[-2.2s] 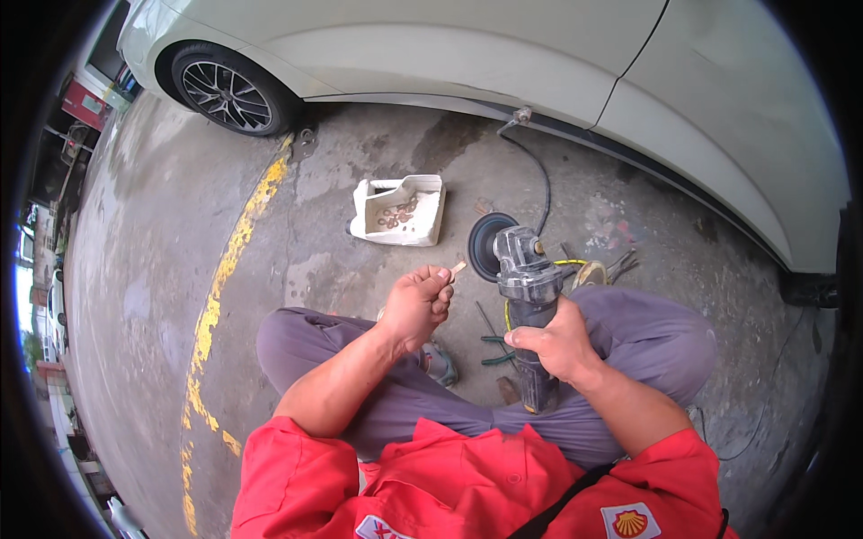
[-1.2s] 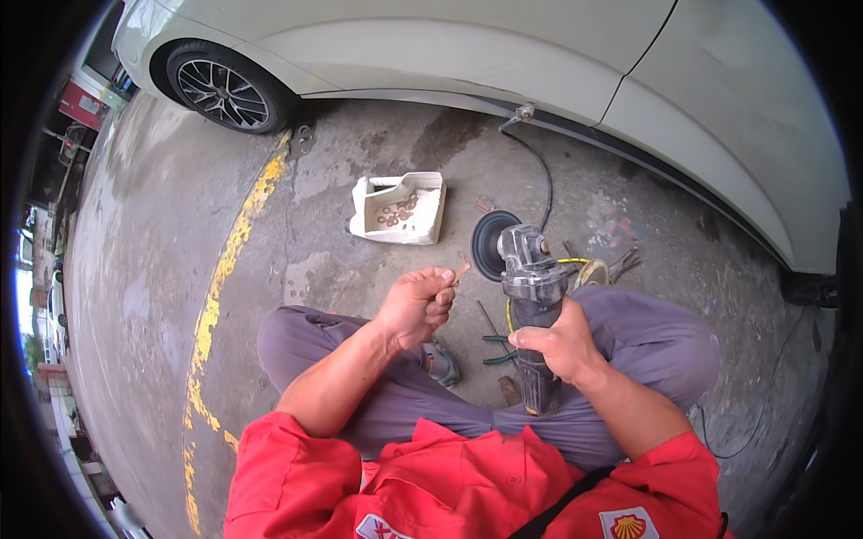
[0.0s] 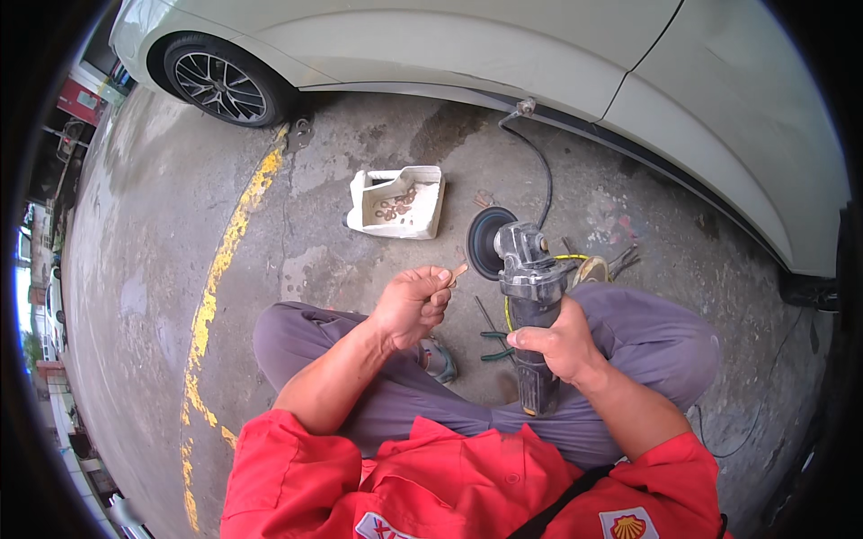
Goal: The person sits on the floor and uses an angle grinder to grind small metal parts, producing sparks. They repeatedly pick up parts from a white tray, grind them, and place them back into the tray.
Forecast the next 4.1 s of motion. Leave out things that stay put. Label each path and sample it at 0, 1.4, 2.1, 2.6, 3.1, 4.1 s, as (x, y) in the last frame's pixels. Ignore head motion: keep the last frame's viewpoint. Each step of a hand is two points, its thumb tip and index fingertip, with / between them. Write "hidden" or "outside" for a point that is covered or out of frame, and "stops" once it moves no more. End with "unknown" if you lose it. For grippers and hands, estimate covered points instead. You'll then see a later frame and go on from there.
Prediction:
small copper-colored metal tab: (458, 271) (442, 255) (442, 260) (440, 264) (445, 265) (447, 268)
left hand: (445, 270)/(447, 279) (437, 263)/(438, 261) (434, 267)/(436, 265) (431, 265)/(435, 268) (442, 266)/(448, 269) (435, 269)/(443, 278)

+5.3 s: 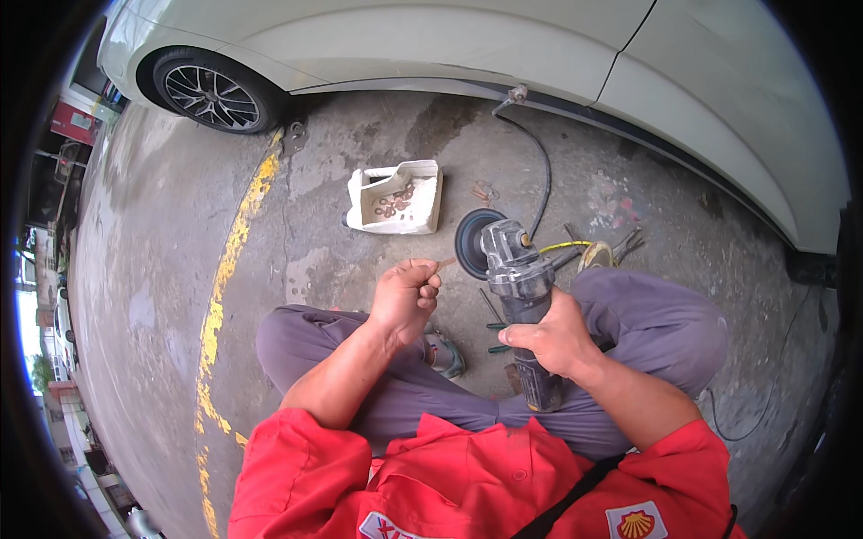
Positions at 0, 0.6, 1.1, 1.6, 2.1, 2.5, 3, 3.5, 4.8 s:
angle grinder: (520, 286) (532, 277) (525, 284) (525, 280) (520, 283) (547, 277) (572, 281) (566, 275) (520, 281)
left hand: (429, 262)/(430, 265) (435, 260)/(439, 259) (428, 261)/(432, 259) (424, 254)/(429, 254) (432, 258)/(438, 261) (392, 195)/(398, 200) (456, 249)/(456, 244) (459, 263)/(448, 258) (437, 256)/(436, 278)
right hand: (504, 330)/(515, 308) (513, 325)/(518, 299) (507, 330)/(514, 311) (508, 328)/(515, 305) (506, 329)/(513, 303) (526, 314)/(534, 300) (552, 316)/(556, 301) (544, 311)/(551, 292) (504, 334)/(513, 309)

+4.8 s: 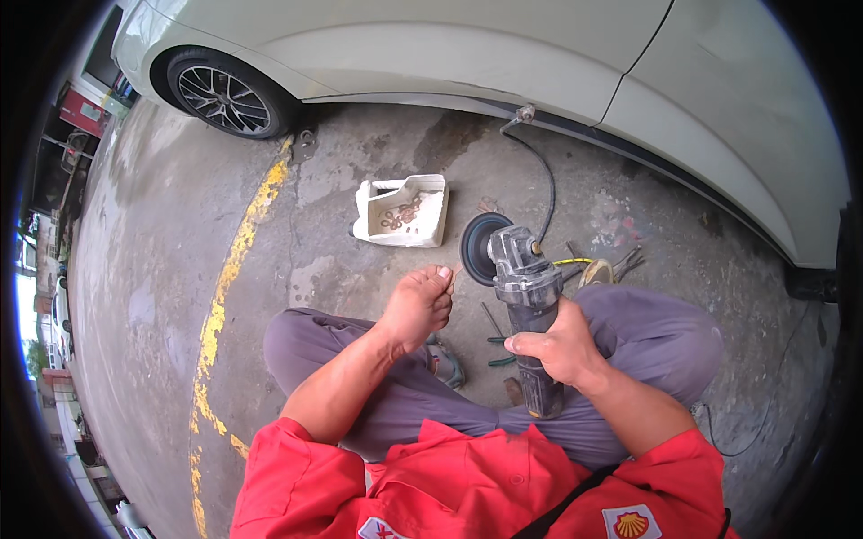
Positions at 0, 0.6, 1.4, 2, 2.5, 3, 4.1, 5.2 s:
left hand: (447, 266)/(446, 288) (448, 266)/(444, 288) (450, 273)/(444, 294) (451, 274)/(444, 295) (451, 277)/(443, 296) (450, 276)/(449, 292) (440, 283)/(442, 273) (440, 277)/(441, 274)

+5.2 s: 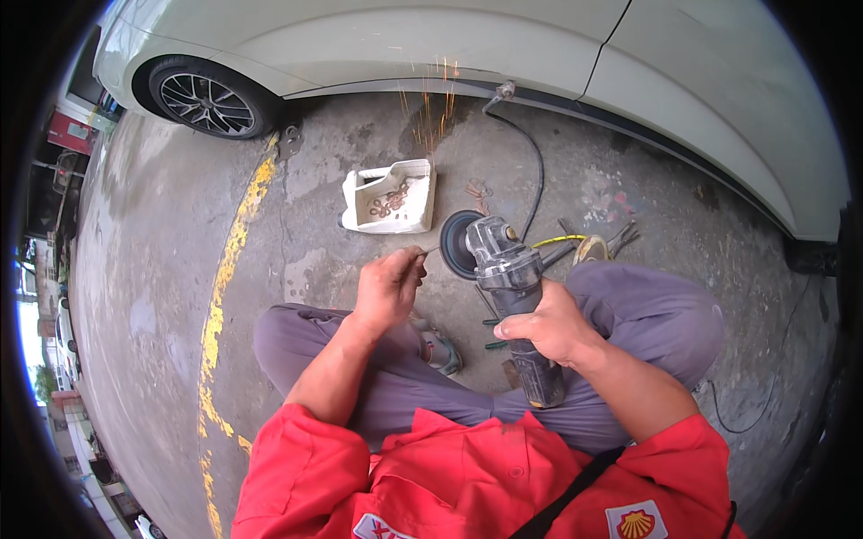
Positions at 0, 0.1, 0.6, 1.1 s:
left hand: (423, 263)/(425, 259) (422, 263)/(423, 262) (433, 264)/(439, 276) (433, 268)/(439, 280)

